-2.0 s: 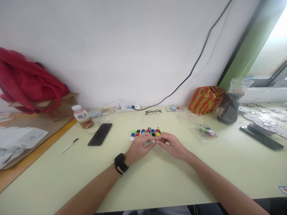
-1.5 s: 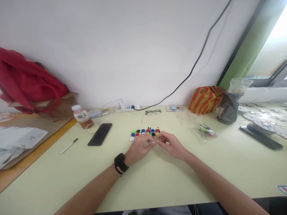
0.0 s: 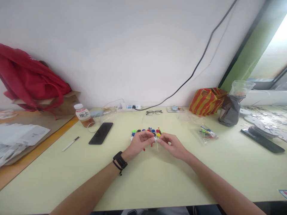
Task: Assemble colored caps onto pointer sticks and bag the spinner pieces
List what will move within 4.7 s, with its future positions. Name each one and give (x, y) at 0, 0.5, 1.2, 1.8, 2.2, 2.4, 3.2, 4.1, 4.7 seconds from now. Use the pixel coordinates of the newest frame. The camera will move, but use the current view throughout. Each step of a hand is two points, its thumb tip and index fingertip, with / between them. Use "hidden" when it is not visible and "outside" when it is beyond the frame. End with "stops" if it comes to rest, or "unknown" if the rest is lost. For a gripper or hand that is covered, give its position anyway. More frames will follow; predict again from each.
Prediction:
white round cap: (156, 139) (156, 139) (156, 140) (164, 135) (177, 133) stops
white pointer stick: (157, 142) (157, 141) (157, 142) (164, 136) (175, 130) stops
green round cap: (159, 140) (159, 140) (159, 140) (159, 140) (159, 140) (159, 140) (159, 145) stops
left hand: (155, 140)/(154, 137) (155, 139)/(155, 137) (156, 140)/(155, 138) (155, 138)/(155, 134) (154, 141)/(156, 140) (157, 144)/(160, 139) (159, 149)/(162, 147) (158, 148)/(160, 148) (159, 150)/(162, 147)
right hand: (158, 140)/(162, 145) (160, 140)/(159, 139) (157, 140)/(158, 145) (163, 134)/(167, 140) (179, 131)/(181, 135) (179, 133)/(181, 136) (165, 136)/(161, 135) (167, 134)/(166, 136) (166, 132)/(164, 135)

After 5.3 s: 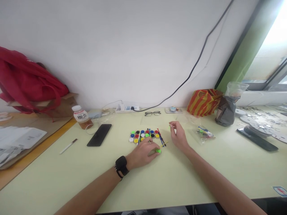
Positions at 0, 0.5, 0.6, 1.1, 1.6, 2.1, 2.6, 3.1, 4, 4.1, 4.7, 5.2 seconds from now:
green round cap: (158, 151) (158, 149) (157, 146) (151, 138) (146, 136) (155, 146) (154, 148) stops
green pointer stick: (172, 125) (167, 128) (167, 129) (166, 134) (174, 130) (170, 135) (166, 139) (168, 136) (166, 138) (166, 137) (168, 137) (169, 136)
yellow pointer stick: (163, 146) (162, 146) (161, 144) (158, 136) (168, 128) (166, 139) stops
left hand: (159, 154)/(160, 151) (158, 151)/(160, 149) (157, 149)/(159, 147) (152, 140)/(153, 138) (149, 135)/(148, 135) (156, 148)/(158, 146) (157, 150)/(159, 151) stops
right hand: (171, 126)/(170, 126) (168, 128)/(166, 131) (168, 128)/(165, 132) (165, 135)/(162, 136) (174, 130)/(172, 132) (167, 131)/(168, 136) (164, 140)/(162, 139) (166, 136)/(165, 137) (165, 138)/(162, 138) (164, 137)/(161, 136) (168, 138)/(167, 138) (170, 137)/(169, 137)

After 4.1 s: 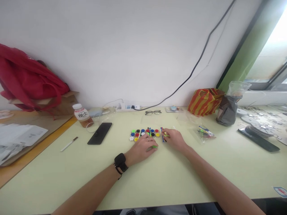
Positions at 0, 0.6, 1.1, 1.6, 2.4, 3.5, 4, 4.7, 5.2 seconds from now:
green round cap: (155, 147) (154, 147) (154, 147) (154, 147) (154, 147) (154, 147) (154, 146) (151, 138) (151, 137)
green pointer stick: (166, 136) (168, 136) (169, 135) (170, 136) (170, 134) (168, 137) (166, 136) (157, 132) (154, 133)
left hand: (157, 149)/(159, 150) (156, 149)/(158, 149) (156, 149)/(158, 149) (156, 149)/(158, 150) (156, 149)/(158, 149) (156, 149)/(158, 150) (156, 148)/(158, 147) (155, 140)/(154, 138) (155, 141)/(155, 135)
right hand: (165, 136)/(162, 135) (168, 137)/(167, 137) (170, 136)/(169, 136) (170, 137)/(170, 136) (171, 138)/(169, 138) (167, 139)/(167, 141) (164, 137)/(164, 136) (162, 136)/(158, 138) (160, 139)/(153, 130)

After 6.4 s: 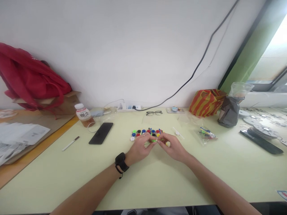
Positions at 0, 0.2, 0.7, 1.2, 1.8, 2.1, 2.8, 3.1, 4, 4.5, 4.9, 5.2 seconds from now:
green round cap: (153, 141) (154, 141) (157, 139) (155, 138) (156, 138) (155, 136) (156, 138) (159, 138) hidden hidden hidden hidden
left hand: (156, 143)/(158, 141) (157, 144)/(158, 142) (157, 142)/(156, 139) (155, 139)/(153, 136) (155, 139)/(154, 137) (155, 139)/(154, 136) (157, 141)/(155, 137) (157, 142)/(156, 137) (155, 146)/(158, 140) (156, 149)/(159, 138) (156, 149)/(159, 139) (155, 144)/(157, 139)
right hand: (159, 142)/(159, 144) (159, 141)/(159, 143) (162, 136)/(160, 133) (166, 134)/(167, 149) (158, 141)/(157, 137) (162, 136)/(161, 137) (158, 140)/(158, 139) (161, 137)/(165, 142) (177, 133)/(178, 134) (166, 138)/(164, 138) stops

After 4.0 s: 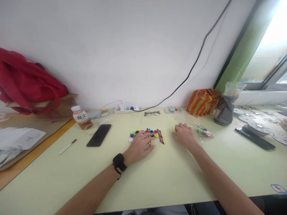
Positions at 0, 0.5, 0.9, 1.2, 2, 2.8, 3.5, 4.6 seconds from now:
yellow round cap: (157, 136) (157, 136) (157, 136) (157, 136) (157, 136) (157, 136) (157, 145) (152, 140)
yellow pointer stick: (161, 138) (161, 138) (164, 138) (164, 137) (166, 133) (167, 134) (161, 141) (168, 130)
left hand: (154, 146)/(156, 140) (155, 149)/(157, 138) (155, 149)/(158, 139) (153, 145)/(156, 139) (151, 141)/(151, 133) (153, 142)/(153, 136) (155, 148)/(157, 143) (157, 144)/(154, 139)
right hand: (174, 133)/(176, 133) (164, 138)/(162, 138) (165, 137)/(164, 139) (165, 138)/(164, 140) (167, 134)/(166, 137) (167, 135)/(164, 136) (166, 143)/(165, 143) (164, 131)/(164, 133)

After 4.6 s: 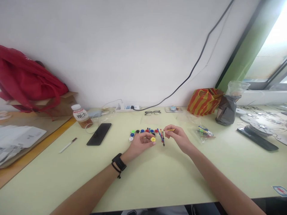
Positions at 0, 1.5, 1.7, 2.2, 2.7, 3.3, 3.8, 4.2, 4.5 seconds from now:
yellow pointer stick: (170, 130) (156, 142) stops
left hand: (157, 144)/(155, 139) (154, 147)/(154, 146) (156, 148)/(156, 146) (156, 142)/(154, 140) (155, 140)/(153, 138) (155, 140)/(153, 136) (156, 141)/(154, 138) (154, 139)/(153, 136) (154, 139)/(153, 136)
right hand: (165, 130)/(164, 132) (157, 141)/(157, 143) (158, 140)/(158, 141) (162, 134)/(159, 131) (161, 133)/(162, 143) (162, 133)/(170, 144) (157, 141)/(155, 134) (160, 136)/(160, 145) (158, 138)/(156, 132)

